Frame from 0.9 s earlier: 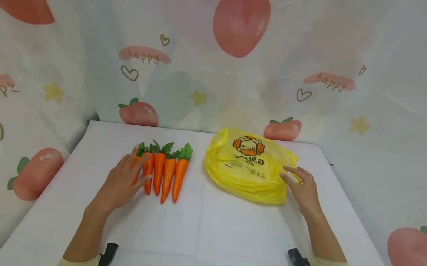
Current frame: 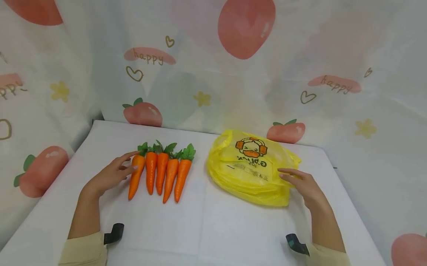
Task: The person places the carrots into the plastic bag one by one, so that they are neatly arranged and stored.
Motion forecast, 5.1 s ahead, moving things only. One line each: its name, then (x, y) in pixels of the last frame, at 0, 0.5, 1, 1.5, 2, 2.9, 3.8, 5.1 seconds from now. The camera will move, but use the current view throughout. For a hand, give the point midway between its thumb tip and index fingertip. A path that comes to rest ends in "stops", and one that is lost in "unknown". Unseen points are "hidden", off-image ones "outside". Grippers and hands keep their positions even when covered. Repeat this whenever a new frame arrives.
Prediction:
orange toy carrot with green leaves: (136, 173) (136, 173) (139, 172) (136, 163) (147, 158) (196, 156) (226, 158) (249, 166)
yellow plastic bag with duck print: (250, 168) (247, 168) (247, 168) (244, 167) stops
left hand: (148, 160) (150, 164) (152, 167) (149, 158) (157, 154) (196, 156) (227, 154) (257, 163)
right hand: (287, 171) (288, 168) (291, 173) (282, 173) (280, 174) stops

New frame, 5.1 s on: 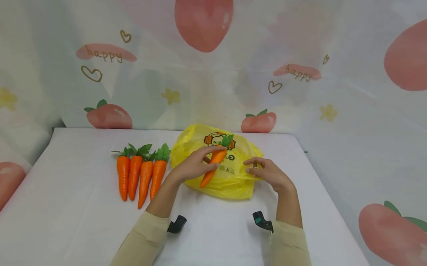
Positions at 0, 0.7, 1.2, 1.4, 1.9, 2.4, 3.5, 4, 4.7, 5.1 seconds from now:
orange toy carrot with green leaves: (214, 163) (226, 160) (231, 159) (233, 159) (234, 162) (238, 160) (242, 162) (238, 161) stops
left hand: (230, 157) (240, 154) (244, 153) (247, 154) (248, 157) (250, 154) (252, 159) (248, 157) (237, 152) (232, 152)

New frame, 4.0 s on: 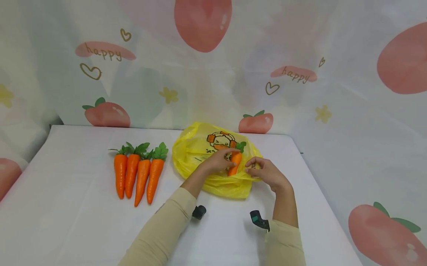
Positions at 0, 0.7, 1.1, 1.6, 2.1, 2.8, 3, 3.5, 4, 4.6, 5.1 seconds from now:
left hand: (245, 157) (234, 151) (229, 151) (220, 155) (209, 159) (182, 164) (175, 163) (159, 158) (138, 154) (129, 155) (132, 160)

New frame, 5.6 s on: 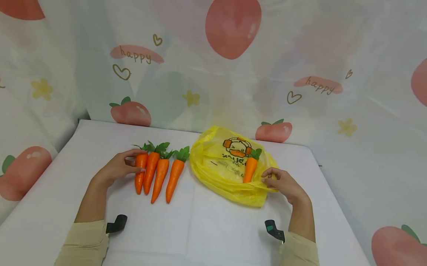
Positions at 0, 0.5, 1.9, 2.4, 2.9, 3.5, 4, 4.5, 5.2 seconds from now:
orange toy carrot with green leaves: (141, 171) (139, 169) (142, 163) (155, 165) (167, 167) (185, 173) (203, 180) (216, 178) (227, 172)
left hand: (154, 161) (153, 160) (156, 153) (168, 155) (179, 157) (192, 163) (207, 170) (219, 168) (233, 164)

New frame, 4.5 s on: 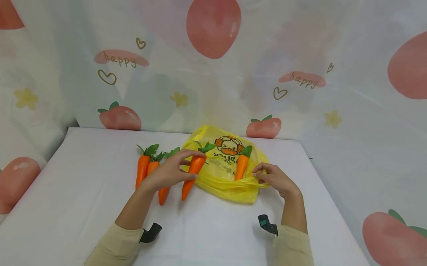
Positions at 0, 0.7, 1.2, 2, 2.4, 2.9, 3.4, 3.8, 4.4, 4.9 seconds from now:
orange toy carrot with green leaves: (193, 172) (207, 167) (213, 165) (221, 164) (225, 163) (230, 162) (232, 160) (232, 162) stops
left hand: (209, 166) (223, 162) (229, 159) (236, 159) (240, 157) (243, 158) (244, 156) (244, 159) stops

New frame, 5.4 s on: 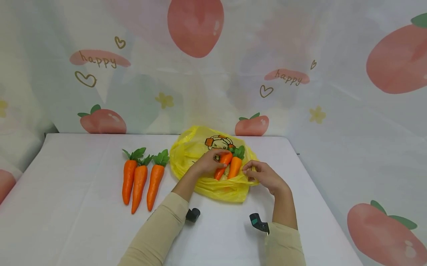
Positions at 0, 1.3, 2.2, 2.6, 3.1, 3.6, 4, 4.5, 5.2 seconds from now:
left hand: (236, 159) (227, 155) (214, 157) (206, 161) (192, 166) (176, 169) (161, 170) (149, 167) (140, 166)

